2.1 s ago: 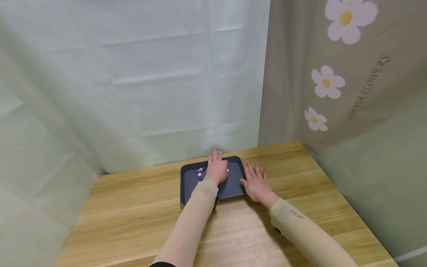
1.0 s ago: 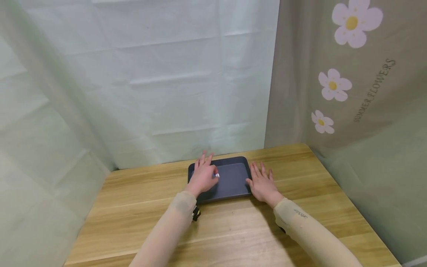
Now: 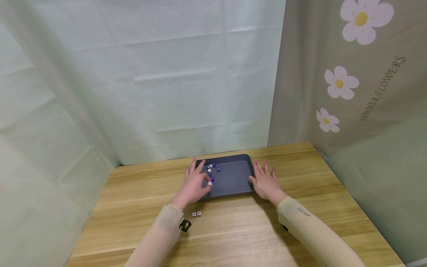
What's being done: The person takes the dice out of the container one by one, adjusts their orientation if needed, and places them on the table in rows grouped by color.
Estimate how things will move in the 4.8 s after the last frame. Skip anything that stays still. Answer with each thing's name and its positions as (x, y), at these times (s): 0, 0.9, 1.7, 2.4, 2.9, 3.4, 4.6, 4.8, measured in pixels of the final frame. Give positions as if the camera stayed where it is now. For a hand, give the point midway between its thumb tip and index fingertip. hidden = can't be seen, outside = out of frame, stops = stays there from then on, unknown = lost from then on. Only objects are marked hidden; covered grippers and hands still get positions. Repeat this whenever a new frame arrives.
white die: (209, 183) (205, 197) (205, 210) stops
left hand: (203, 188) (198, 201) (198, 213) stops

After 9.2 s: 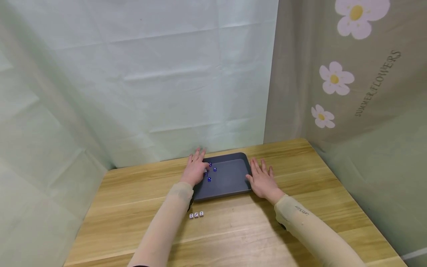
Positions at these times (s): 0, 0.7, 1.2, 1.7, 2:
white die: (206, 171) (206, 170) (204, 171) (201, 178) (199, 184)
left hand: (198, 171) (197, 171) (196, 172) (193, 180) (191, 187)

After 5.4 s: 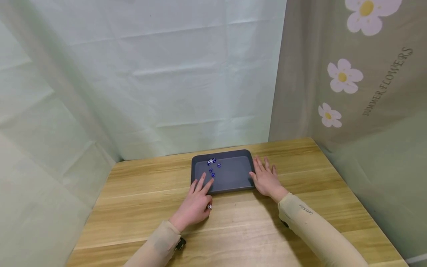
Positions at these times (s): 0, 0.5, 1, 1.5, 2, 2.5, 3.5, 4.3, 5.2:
left hand: (201, 209) (201, 209) (205, 201) (205, 184) (203, 171) (203, 164) (203, 165) (205, 166) (201, 170)

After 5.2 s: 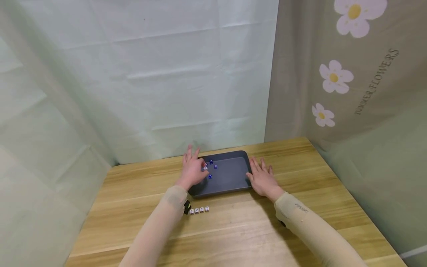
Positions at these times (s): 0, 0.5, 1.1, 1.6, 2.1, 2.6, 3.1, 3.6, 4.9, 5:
white die: (205, 168) (202, 172) (204, 181) (205, 187) (208, 195) (210, 204) (213, 206) stops
left hand: (198, 172) (195, 176) (196, 185) (198, 191) (201, 198) (203, 208) (205, 209) (205, 209) (206, 200) (205, 198)

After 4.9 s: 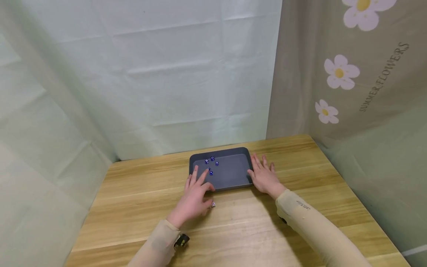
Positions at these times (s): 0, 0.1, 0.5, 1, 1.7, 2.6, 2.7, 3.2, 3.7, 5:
blue die: (211, 173) (211, 173) (211, 173) (211, 173) (211, 173) (211, 173) (211, 173) (210, 173) (205, 172) (182, 199)
left hand: (206, 197) (205, 195) (202, 185) (202, 176) (204, 173) (204, 175) (204, 176) (203, 176) (198, 176) (176, 202)

